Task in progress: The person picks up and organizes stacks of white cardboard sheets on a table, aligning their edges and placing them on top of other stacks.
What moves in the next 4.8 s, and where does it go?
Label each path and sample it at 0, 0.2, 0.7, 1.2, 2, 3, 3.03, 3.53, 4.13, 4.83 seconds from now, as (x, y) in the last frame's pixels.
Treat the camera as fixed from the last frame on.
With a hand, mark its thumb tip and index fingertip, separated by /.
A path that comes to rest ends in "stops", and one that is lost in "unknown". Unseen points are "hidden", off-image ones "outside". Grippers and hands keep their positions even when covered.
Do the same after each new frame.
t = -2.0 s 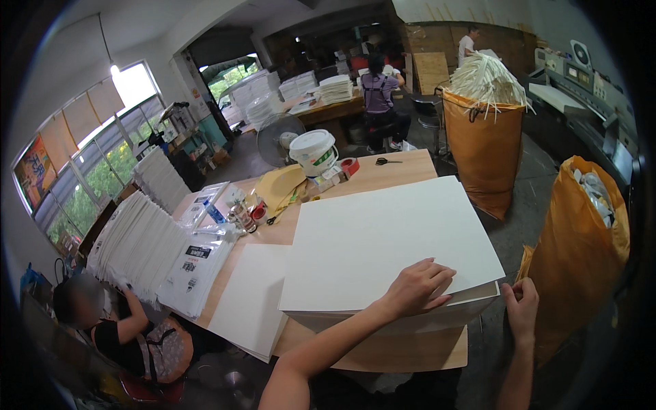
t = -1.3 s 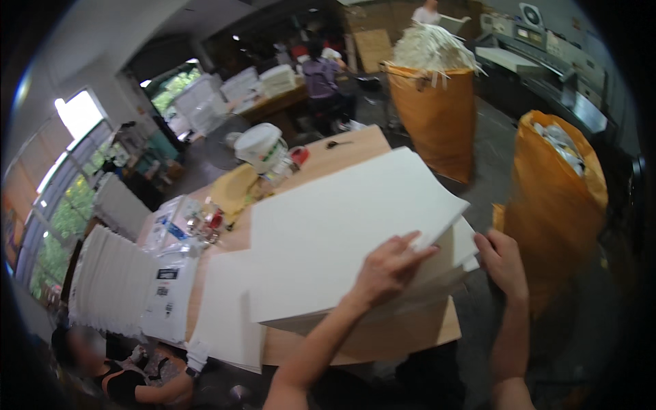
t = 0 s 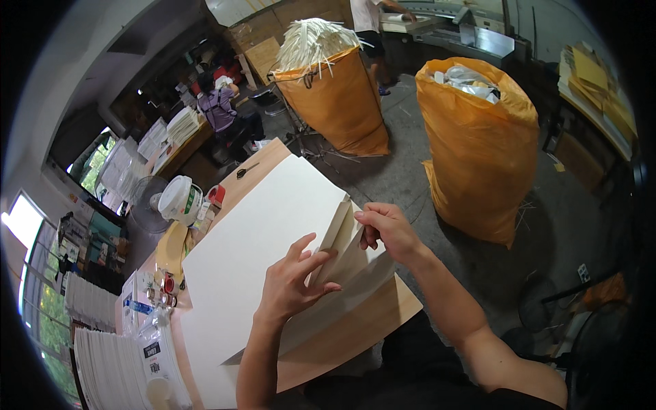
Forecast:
batch of white cardboard sheets: (264, 246) (265, 245) (261, 247) (261, 247) (272, 239) (265, 234) (264, 234) (265, 234) (268, 233) (264, 236)
left hand: (327, 278)/(331, 254) (335, 282)/(331, 254) (324, 271)/(330, 250) (323, 268)/(329, 248) (339, 282)/(351, 255) (320, 256)/(336, 240) (321, 256)/(335, 241) (338, 278)/(335, 246) (335, 275)/(339, 247) (335, 272)/(339, 247)
right hand: (356, 212)/(367, 228) (360, 212)/(368, 230) (356, 209)/(365, 228) (358, 210)/(368, 230) (357, 283)/(346, 260) (357, 215)/(366, 231) (357, 214)/(365, 230) (359, 213)/(369, 227) stops

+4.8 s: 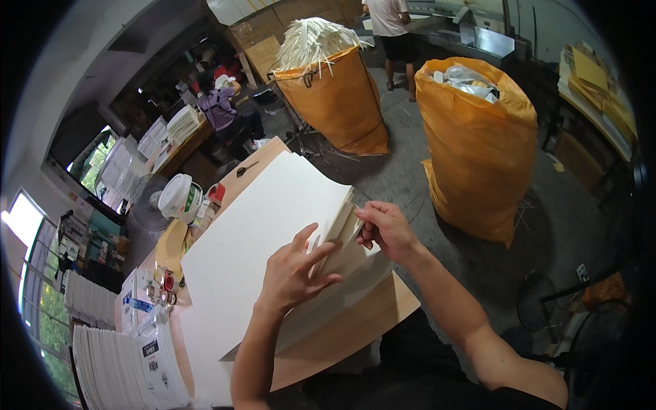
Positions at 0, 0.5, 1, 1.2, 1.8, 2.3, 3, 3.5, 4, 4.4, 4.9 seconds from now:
left hand: (332, 270)/(336, 245) (331, 268)/(337, 243) (337, 275)/(337, 246) (336, 275)/(337, 248) (340, 261)/(323, 222) (326, 249)/(346, 231) (345, 277)/(342, 238) (329, 265)/(342, 237) (340, 274)/(338, 244) (327, 259)/(338, 238) (338, 274)/(339, 245)
right hand: (358, 208)/(368, 223) (363, 210)/(371, 227) (362, 211)/(371, 227) (369, 237)/(378, 238) (364, 268)/(361, 254) (359, 221)/(370, 230) (361, 212)/(367, 228) (369, 212)/(374, 231) (361, 214)/(366, 231) (360, 220)/(366, 234) (373, 213)/(377, 233)

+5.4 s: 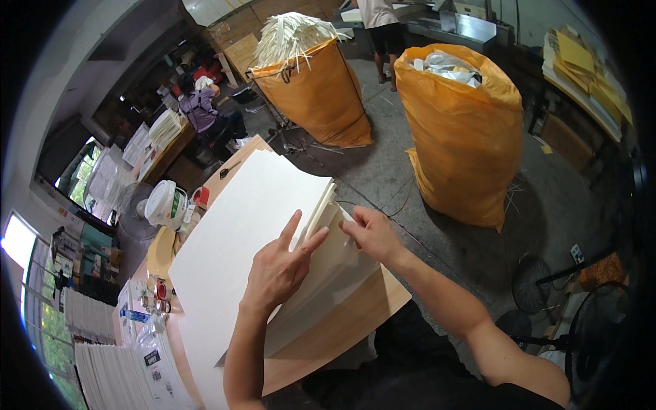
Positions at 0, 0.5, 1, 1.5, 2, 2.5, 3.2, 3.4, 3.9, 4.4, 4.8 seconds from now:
batch of white cardboard sheets: (248, 232) (252, 230) (254, 235) (225, 260) (259, 274) (242, 291) (172, 395) (211, 384) (207, 363) (197, 364) (197, 364)
left hand: (306, 257)/(320, 238) (322, 275)/(321, 243) (321, 273)/(323, 242) (258, 324)/(239, 305) (275, 382)/(255, 378) (256, 358)/(251, 342) outside outside (254, 399)/(252, 395) (224, 386)/(226, 374) (235, 355)/(241, 343)
right hand: (342, 221)/(354, 233) (341, 212)/(344, 230) (338, 264)/(339, 251) (325, 293)/(322, 259) (350, 279)/(341, 250) (350, 252)/(348, 233) (219, 377)/(216, 363) (253, 366)/(258, 356) (328, 367)/(333, 368) (408, 241)/(405, 243) (380, 236)/(370, 235)

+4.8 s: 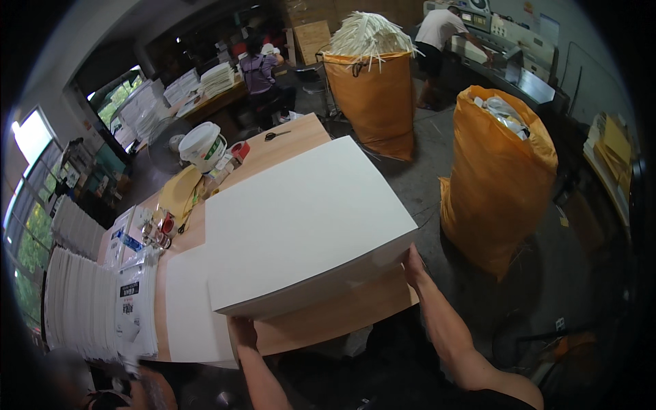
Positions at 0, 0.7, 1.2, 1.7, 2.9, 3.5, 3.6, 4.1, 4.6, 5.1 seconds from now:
left hand: (227, 308)/(236, 299) (184, 303)/(182, 292) (341, 247)/(347, 234) (356, 267)/(349, 235) (351, 260)/(354, 228) (352, 261)/(355, 231) (352, 261)/(354, 229) (352, 263)/(360, 233) (351, 245)/(360, 222) (350, 241)/(364, 225)
right hand: (409, 238)/(398, 236) (431, 233)/(423, 245) (409, 217)/(425, 232) (401, 191)/(409, 208) (396, 191)/(398, 210) (396, 191)/(396, 210) (403, 193)/(404, 210) (372, 275)/(366, 255) (407, 224)/(421, 232) (396, 199)/(405, 218)

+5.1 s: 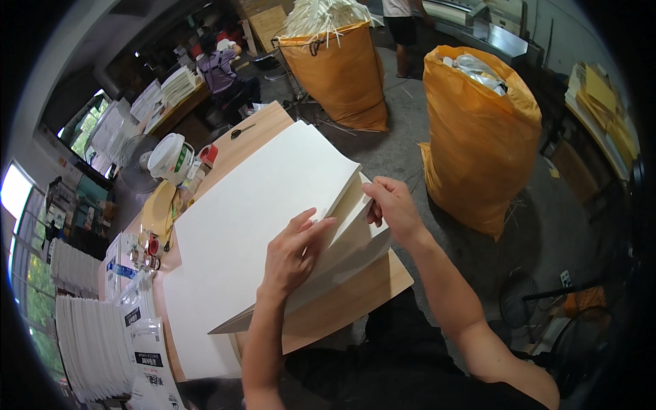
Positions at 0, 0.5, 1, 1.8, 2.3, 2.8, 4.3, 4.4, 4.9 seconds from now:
batch of white cardboard sheets: (260, 213) (264, 209) (263, 210) (261, 210) (262, 209) (264, 209) (268, 203) stops
left hand: (320, 239)/(331, 220) (332, 256)/(332, 224) (330, 250)/(334, 225) (332, 252)/(334, 226) (327, 248)/(334, 222) (331, 254)/(341, 224) (340, 255)/(343, 223) (337, 255)/(341, 221) (327, 239)/(346, 218)
right hand: (362, 185)/(375, 204) (366, 182)/(374, 203) (367, 183)/(374, 203) (368, 181)/(375, 201) (368, 182)/(375, 202) (355, 253)/(355, 234) (369, 188)/(374, 206) (369, 188)/(374, 206) (369, 197)/(378, 215)

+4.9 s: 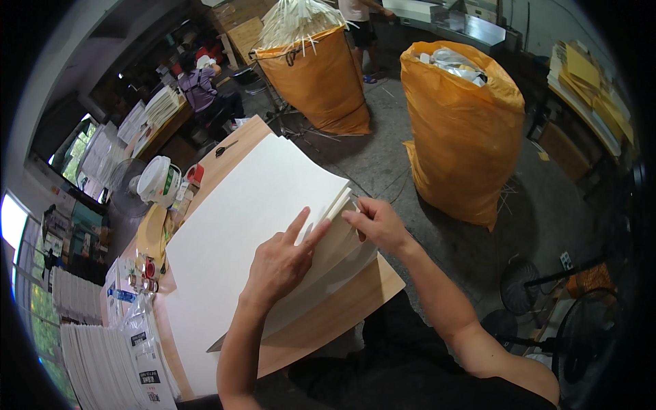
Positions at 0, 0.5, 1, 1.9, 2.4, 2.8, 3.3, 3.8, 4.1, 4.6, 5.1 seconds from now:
left hand: (310, 252)/(326, 231) (318, 264)/(319, 237) (312, 261)/(319, 235) (314, 261)/(319, 236) (318, 264)/(321, 239) (317, 263)/(320, 237) (318, 256)/(310, 217) (307, 242)/(328, 217) (304, 242)/(321, 228) (324, 268)/(322, 230) (317, 264)/(323, 231)
right hand: (347, 207)/(358, 224) (348, 198)/(355, 218) (358, 195)/(364, 219) (358, 193)/(363, 215) (348, 195)/(355, 213) (339, 256)/(337, 243) (336, 268)/(330, 253) (347, 218)/(364, 220) (340, 209)/(353, 221) (345, 202)/(353, 216) (347, 203)/(354, 218)

